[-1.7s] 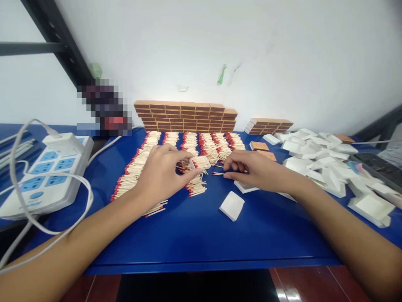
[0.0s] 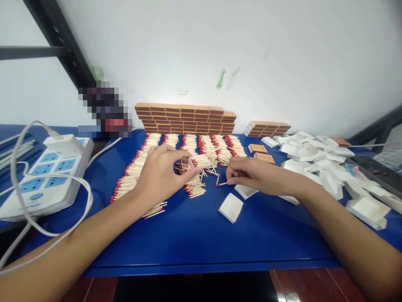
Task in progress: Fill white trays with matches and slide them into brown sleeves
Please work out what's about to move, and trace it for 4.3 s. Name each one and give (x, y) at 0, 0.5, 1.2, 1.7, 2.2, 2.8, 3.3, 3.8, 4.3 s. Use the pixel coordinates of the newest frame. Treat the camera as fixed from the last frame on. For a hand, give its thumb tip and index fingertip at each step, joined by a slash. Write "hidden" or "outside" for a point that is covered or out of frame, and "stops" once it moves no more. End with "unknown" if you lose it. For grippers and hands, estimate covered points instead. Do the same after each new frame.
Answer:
white tray filled with matches: (200, 161) (201, 161) (210, 174) (199, 160) stops
red-tipped match: (222, 184) (219, 183) (211, 169) hidden hidden hidden hidden hidden hidden
red-tipped match: hidden hidden hidden hidden (219, 173) (212, 194) stops
left hand: (200, 169)/(192, 162) (201, 169)/(192, 161) (207, 183)/(203, 169) (201, 168)/(191, 159) stops
right hand: (226, 179)/(232, 183) (221, 181)/(222, 180) (216, 169)/(218, 171) (213, 174)/(222, 175) (224, 168)/(231, 173) (222, 184)/(225, 186) (222, 177)/(227, 178) (222, 172)/(228, 175) (216, 182)/(223, 186)

